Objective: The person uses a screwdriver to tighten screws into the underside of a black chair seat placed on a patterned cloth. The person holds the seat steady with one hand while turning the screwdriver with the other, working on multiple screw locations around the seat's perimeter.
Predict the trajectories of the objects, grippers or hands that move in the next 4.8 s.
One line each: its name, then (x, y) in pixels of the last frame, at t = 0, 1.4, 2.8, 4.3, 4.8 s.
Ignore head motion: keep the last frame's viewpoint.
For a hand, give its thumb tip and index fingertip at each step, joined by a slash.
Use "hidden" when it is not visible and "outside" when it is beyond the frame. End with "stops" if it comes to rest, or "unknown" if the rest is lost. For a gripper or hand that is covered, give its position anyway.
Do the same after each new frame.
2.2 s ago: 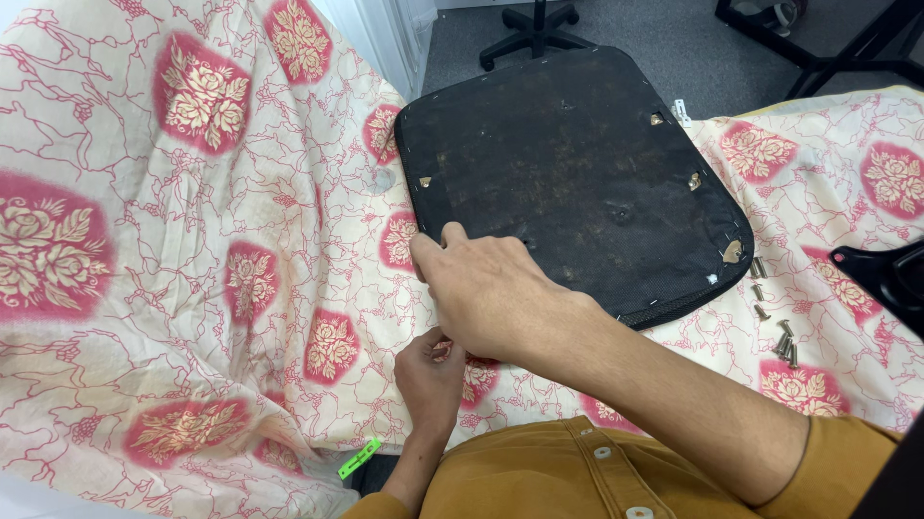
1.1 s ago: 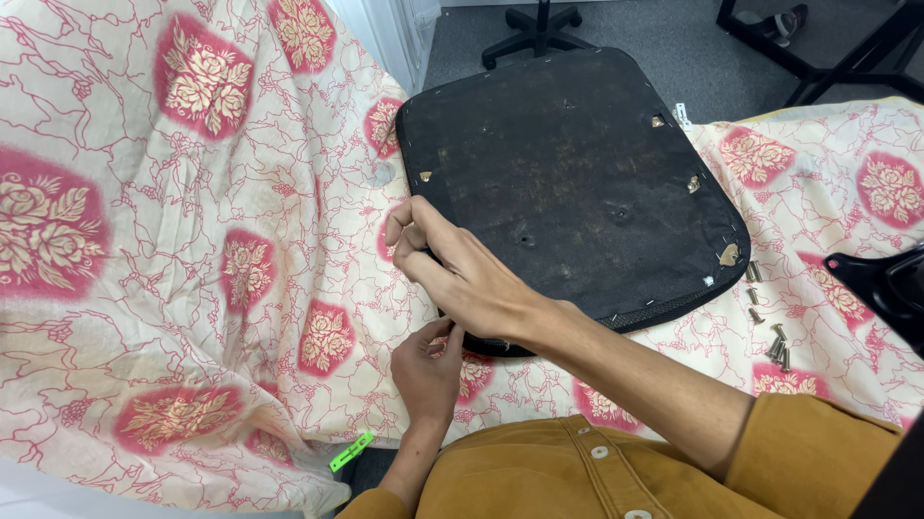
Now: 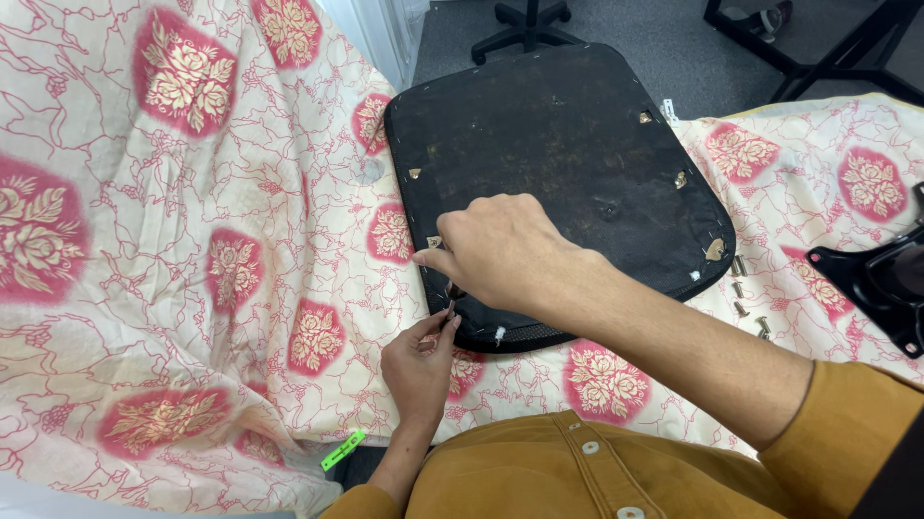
right hand: (422, 261)/(468, 256) (456, 281)/(440, 255) (459, 275)/(430, 274) (426, 298)/(436, 277) (446, 292)/(449, 261)

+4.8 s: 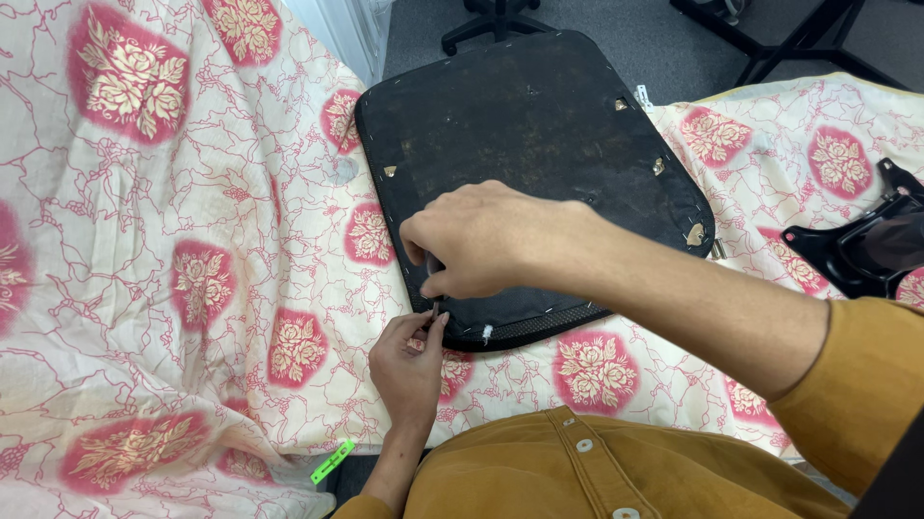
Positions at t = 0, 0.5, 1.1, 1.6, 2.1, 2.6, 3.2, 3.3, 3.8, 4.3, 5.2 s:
black-handled screwdriver: (435, 271) (423, 293) (423, 280) (423, 269) (427, 275) (430, 282) (429, 302) (431, 305) (403, 254) hidden hidden
left hand: (443, 318)/(432, 312) (440, 317)/(431, 315) (440, 317)/(435, 313) (438, 315)/(432, 311) (439, 318)/(428, 313) (440, 316)/(432, 310) (440, 318)/(433, 310) (438, 319)/(433, 310) (438, 320)/(432, 316) (437, 320)/(428, 331) (439, 327)/(433, 321)
right hand: (430, 292)/(432, 259) (422, 285)/(407, 269) (364, 267)/(450, 280) (442, 265)/(417, 257) (384, 256)/(463, 254) (403, 232)/(471, 270) (378, 240)/(367, 269) (375, 240)/(375, 277) (382, 261)/(383, 258) (425, 280)/(405, 254) (364, 303)/(430, 282)

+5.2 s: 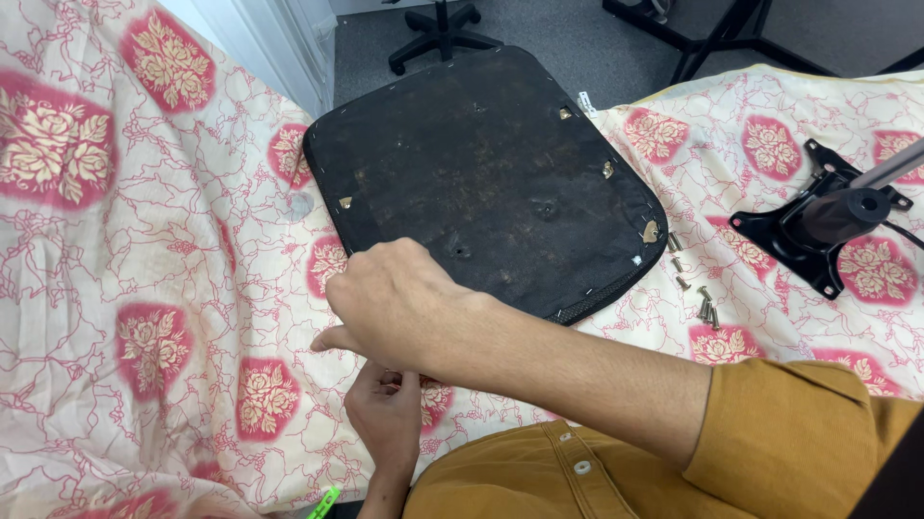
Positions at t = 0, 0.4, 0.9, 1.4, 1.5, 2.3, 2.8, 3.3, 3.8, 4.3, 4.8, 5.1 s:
black-handled screwdriver: hidden (385, 330) hidden hidden hidden hidden (389, 268) (373, 295) (392, 346) hidden hidden hidden
right hand: (321, 357)/(389, 324) (399, 321)/(383, 307) (393, 325)/(380, 307) (364, 320)/(398, 308) (358, 320)/(396, 310) (302, 297)/(339, 294) (361, 255)/(342, 231) (356, 300)/(315, 242) (315, 291)/(355, 304) (306, 298)/(385, 309) (396, 328)/(391, 300) (368, 303)/(380, 301)

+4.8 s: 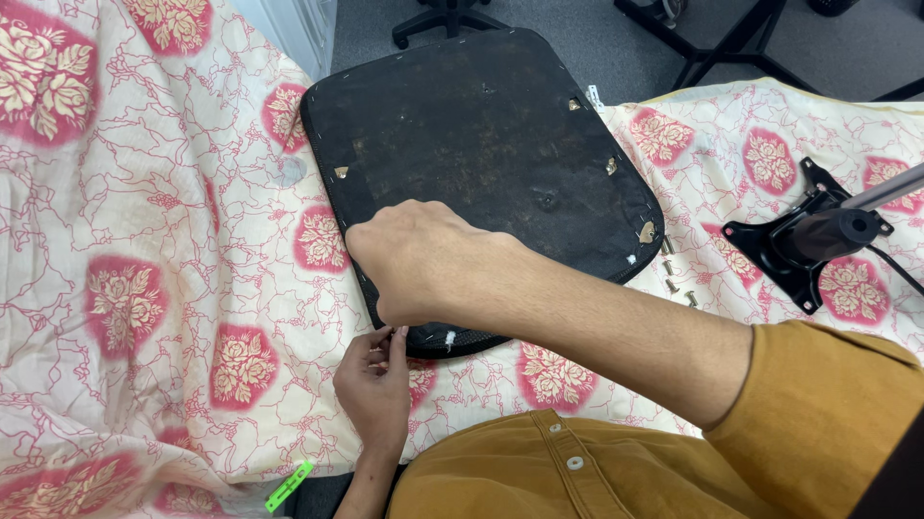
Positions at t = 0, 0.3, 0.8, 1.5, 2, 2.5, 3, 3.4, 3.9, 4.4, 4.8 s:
black-handled screwdriver: hidden hidden hidden hidden hidden hidden (390, 311) (394, 319) (387, 317) (386, 336) hidden
right hand: (397, 305)/(393, 275) (369, 277)/(381, 276) (371, 317)/(333, 277) (368, 315)/(352, 296) (375, 309)/(367, 291) (382, 319)/(371, 298) (354, 293)/(381, 280) (375, 294)/(384, 281) (382, 298)/(375, 289) (354, 289)/(354, 266) (358, 298)/(361, 265)

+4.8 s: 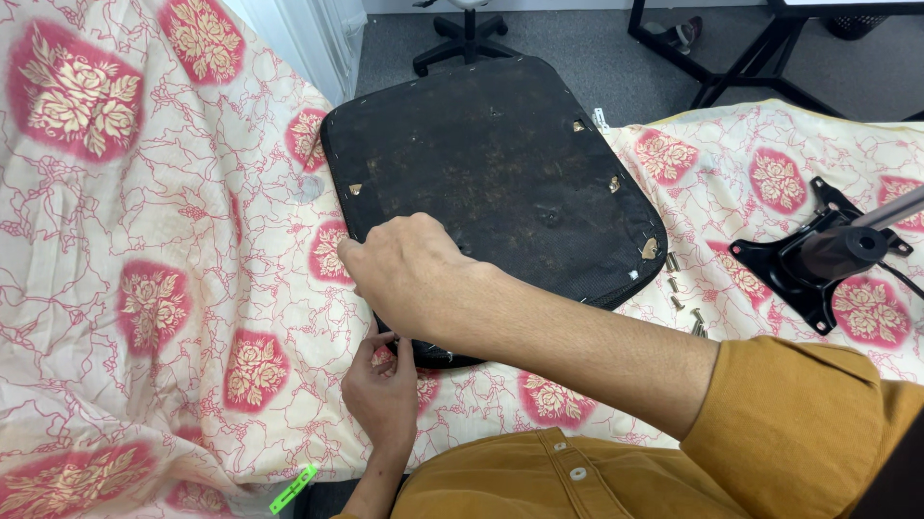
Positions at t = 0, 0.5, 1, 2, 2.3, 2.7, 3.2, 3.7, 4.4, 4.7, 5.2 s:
black-handled screwdriver: hidden hidden hidden hidden hidden hidden (380, 301) (379, 305) (379, 310) (379, 313) (387, 321)
left hand: (406, 334)/(394, 338) (404, 335)/(394, 340) (405, 339)/(395, 331) (405, 343)/(388, 329) (405, 340)/(385, 322) (405, 340)/(392, 330) (407, 337)/(397, 335) (405, 340)/(397, 337) stops
right hand: (371, 292)/(375, 263) (359, 306)/(386, 281) (364, 317)/(382, 305) (382, 337)/(362, 317) (380, 342)/(365, 322) (368, 303)/(373, 300) (380, 306)/(367, 283) (366, 299)/(362, 294) (357, 318)/(399, 290) (395, 304)/(376, 305) (385, 322)/(373, 316)

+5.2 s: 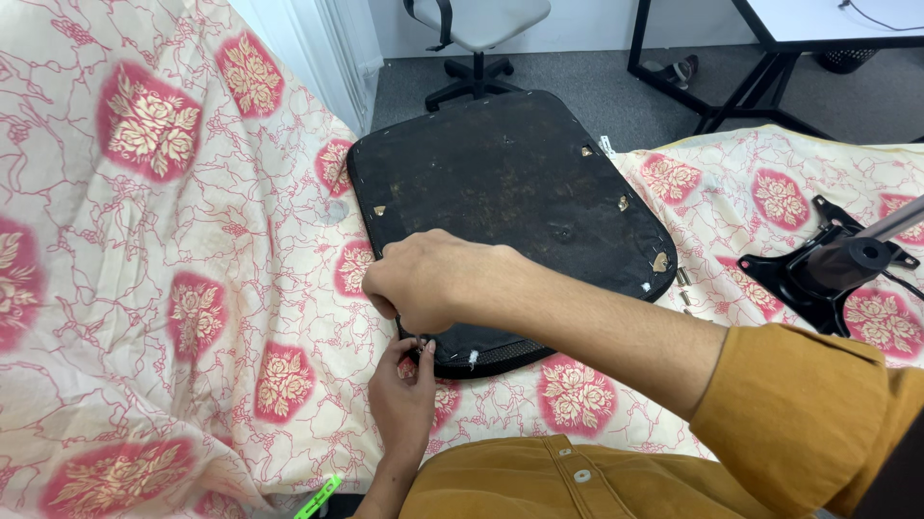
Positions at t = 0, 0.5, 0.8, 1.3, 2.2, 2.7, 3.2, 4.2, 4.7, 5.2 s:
black-handled screwdriver: (414, 317) (422, 324) (433, 325) (434, 332) (414, 337) hidden hidden (409, 316) (410, 306) (412, 296)
right hand: (413, 318)/(400, 313) (428, 317)/(416, 313) (438, 317)/(431, 311) (432, 319)/(428, 313) (417, 313)/(392, 301) (412, 345)/(397, 315) (374, 331)/(390, 306) (421, 316)/(403, 305) (398, 307)/(428, 294) (426, 296)/(403, 280)

